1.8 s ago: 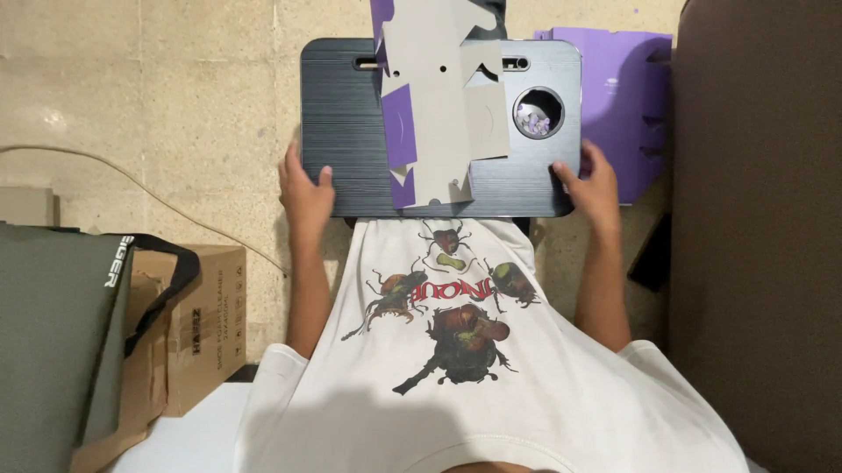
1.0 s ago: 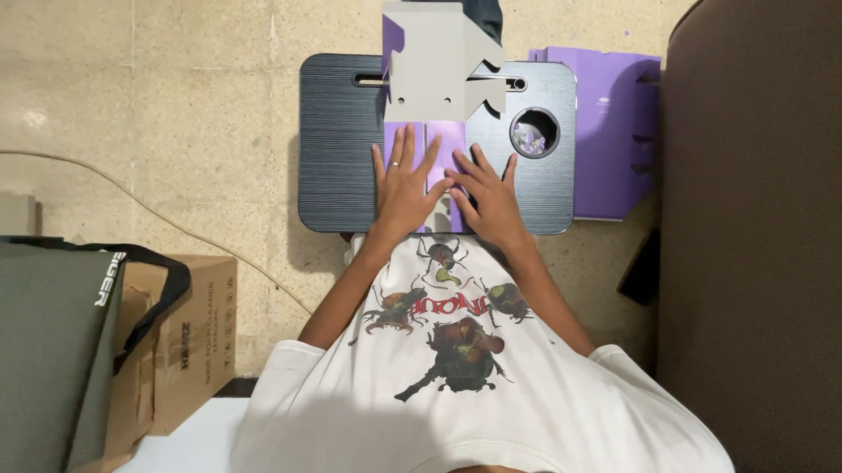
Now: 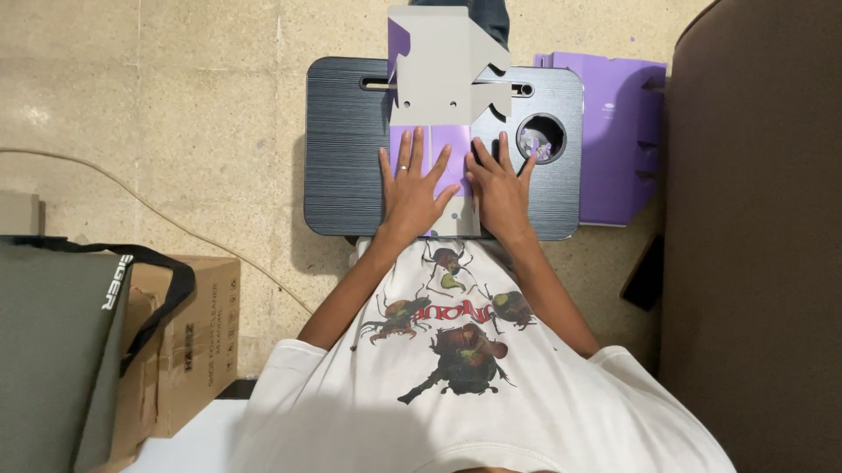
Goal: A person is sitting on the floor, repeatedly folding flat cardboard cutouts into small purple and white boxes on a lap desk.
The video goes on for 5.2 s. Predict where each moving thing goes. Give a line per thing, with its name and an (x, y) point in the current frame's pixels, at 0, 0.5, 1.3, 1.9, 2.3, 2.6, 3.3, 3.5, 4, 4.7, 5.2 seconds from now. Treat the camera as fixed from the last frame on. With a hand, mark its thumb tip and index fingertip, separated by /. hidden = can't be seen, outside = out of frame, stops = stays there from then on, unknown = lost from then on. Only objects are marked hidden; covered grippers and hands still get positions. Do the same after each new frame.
purple and white folding cardboard box: (435, 121) (435, 122) (441, 118) (438, 113) (441, 114) (449, 137) (448, 138) (446, 139) (445, 139) (438, 144) (420, 153)
left hand: (459, 187)/(450, 148) (459, 187)/(450, 148) (451, 175)/(450, 143) (443, 170)/(432, 144) (439, 172)/(443, 137) (424, 196)/(444, 164) (467, 174)/(474, 145) (463, 179)/(472, 147) (463, 175)/(471, 145) (468, 180)/(474, 155) (459, 187)/(453, 175)
right hand: (467, 173)/(465, 154) (467, 141)/(463, 123) (459, 212)/(464, 175) (432, 221)/(430, 195) (478, 193)/(498, 161) (464, 180)/(501, 140) (470, 183)/(487, 144) (470, 179)/(489, 142) (473, 188)/(484, 148) (486, 208)/(477, 195) (484, 194)/(480, 170)

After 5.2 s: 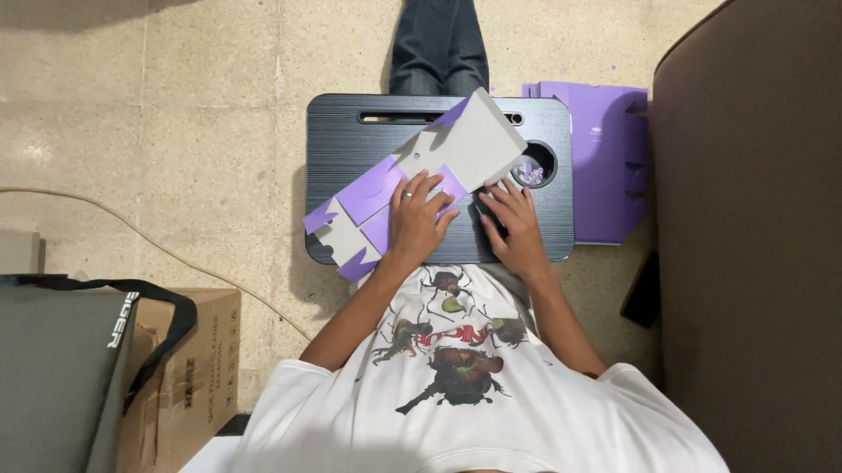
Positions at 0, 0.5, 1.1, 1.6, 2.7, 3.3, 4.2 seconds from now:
purple and white folding cardboard box: (418, 180) (414, 181) (416, 181) (415, 180) (413, 182) (411, 183) (386, 163)
left hand: (458, 212)/(451, 201) (467, 210)/(479, 193) (461, 208)/(476, 191) (466, 202)/(468, 196) (466, 211)/(461, 200) (463, 215)/(461, 200) (448, 193)/(439, 172)
right hand: (482, 218)/(478, 195) (466, 209)/(473, 168) (469, 204)/(475, 171) (473, 198)/(473, 180) (486, 195)/(486, 165) (513, 179)/(515, 154) (470, 231)/(463, 217)

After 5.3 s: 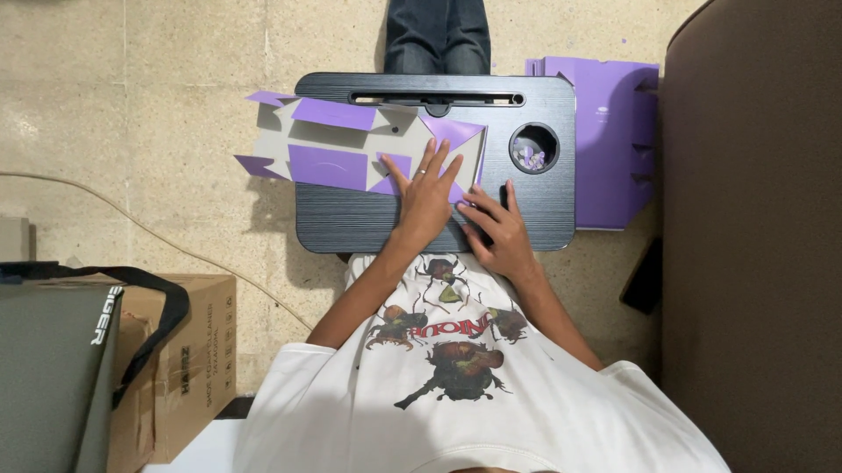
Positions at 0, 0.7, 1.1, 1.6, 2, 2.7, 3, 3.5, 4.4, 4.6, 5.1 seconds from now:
purple and white folding cardboard box: (368, 147) (367, 145) (366, 144) (361, 145) (359, 148) (385, 158) (405, 164) (442, 143) (455, 134) (468, 137) (470, 134)
left hand: (440, 197)/(460, 160) (474, 203)/(460, 154) (470, 205)/(459, 153) (479, 199)/(458, 153) (466, 213)/(463, 166) (346, 191)/(300, 166) (368, 214)/(344, 202) (403, 206)/(398, 200) (413, 166)/(405, 165) (420, 174)/(415, 169) (426, 177)/(426, 176)
right hand: (462, 227)/(456, 208) (471, 210)/(475, 172) (467, 188)/(467, 148) (464, 138)/(465, 102) (461, 171)/(455, 131) (488, 186)/(487, 187) (495, 193)/(493, 196) (556, 158)/(557, 156) (492, 168)/(505, 153) (488, 171)/(487, 164) (467, 180)/(448, 169)

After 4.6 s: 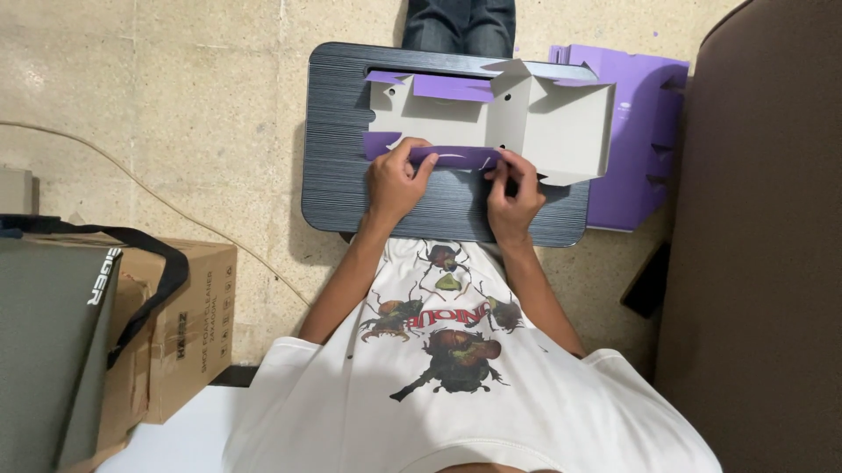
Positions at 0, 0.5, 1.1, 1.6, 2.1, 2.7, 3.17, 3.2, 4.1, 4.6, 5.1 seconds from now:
purple and white folding cardboard box: (487, 124) (490, 121) (511, 116) (507, 119) (500, 120) (486, 82) (471, 77) (471, 77) (425, 96) (420, 106) (421, 107)
left hand: (433, 158)/(429, 152) (440, 162)/(440, 161) (406, 146)/(385, 120) (426, 160)/(426, 161) (434, 158)/(441, 154) (464, 201)/(474, 174) (461, 220)/(475, 217) (460, 217)/(473, 215) (467, 131)/(473, 126) (471, 142)/(476, 141) (478, 149)/(482, 145)
right hand: (505, 161)/(504, 154) (481, 169)/(464, 156) (503, 165)/(491, 149) (503, 157)/(506, 147) (480, 171)/(473, 164) (485, 166)/(492, 141) (485, 154)/(496, 124) (487, 153)/(498, 122) (516, 147)/(514, 137) (522, 147)/(521, 138) (515, 148)/(507, 137)

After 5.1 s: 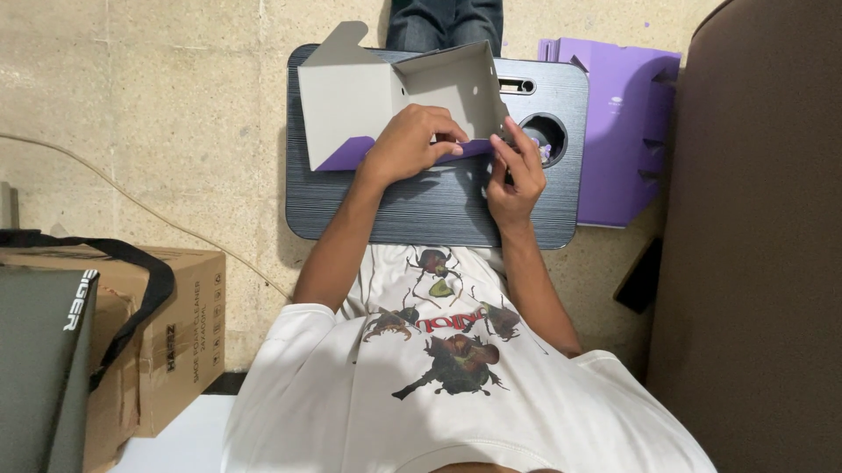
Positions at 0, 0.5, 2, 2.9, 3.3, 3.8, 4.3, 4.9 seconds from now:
purple and white folding cardboard box: (401, 106) (395, 104) (410, 82) (434, 74) (440, 76) (457, 66) stops
left hand: (461, 149)/(465, 145) (458, 167)/(466, 146) (425, 148)/(429, 136) (410, 137)/(421, 130) (377, 98)/(357, 59) (422, 22)/(426, 3) (417, 40)/outside (417, 50)/(411, 2)
right hand: (499, 148)/(491, 137) (488, 152)/(469, 149) (462, 159)/(456, 160) (440, 183)/(432, 174) (551, 130)/(540, 125) (514, 31)/outside (516, 48)/(525, 16) (522, 53)/(516, 22)

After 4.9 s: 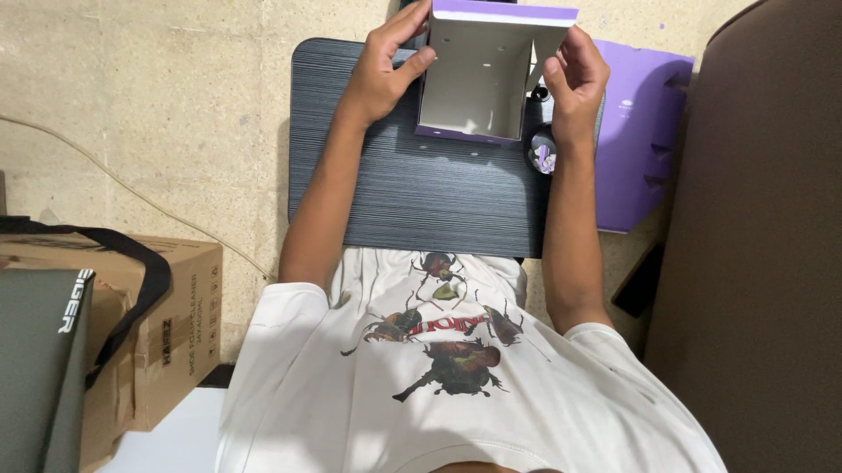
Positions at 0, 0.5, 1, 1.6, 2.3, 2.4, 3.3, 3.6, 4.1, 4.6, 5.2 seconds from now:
purple and white folding cardboard box: (482, 70) (481, 74) (481, 71) (481, 54) (474, 55) (474, 54) (470, 47) (469, 47) (478, 38) (490, 17) (479, 22)
left hand: (435, 49)/outside (438, 53)/outside (432, 66)/(447, 24) (433, 80)/(455, 37) (443, 76)/(451, 43) (442, 76)/(451, 46) (438, 76)/outside (432, 69)/outside (429, 48)/outside (471, 67)/outside (494, 118)/(408, 0)
right hand: (548, 59)/(542, 25) (545, 64)/(545, 23) (530, 80)/(536, 38) (536, 88)/(523, 54) (523, 92)/(512, 52) (520, 91)/(510, 54) (509, 83)/(550, 4) (498, 81)/(536, 9) (515, 72)/(577, 5) (516, 66)/(585, 24) (493, 87)/(559, 17)

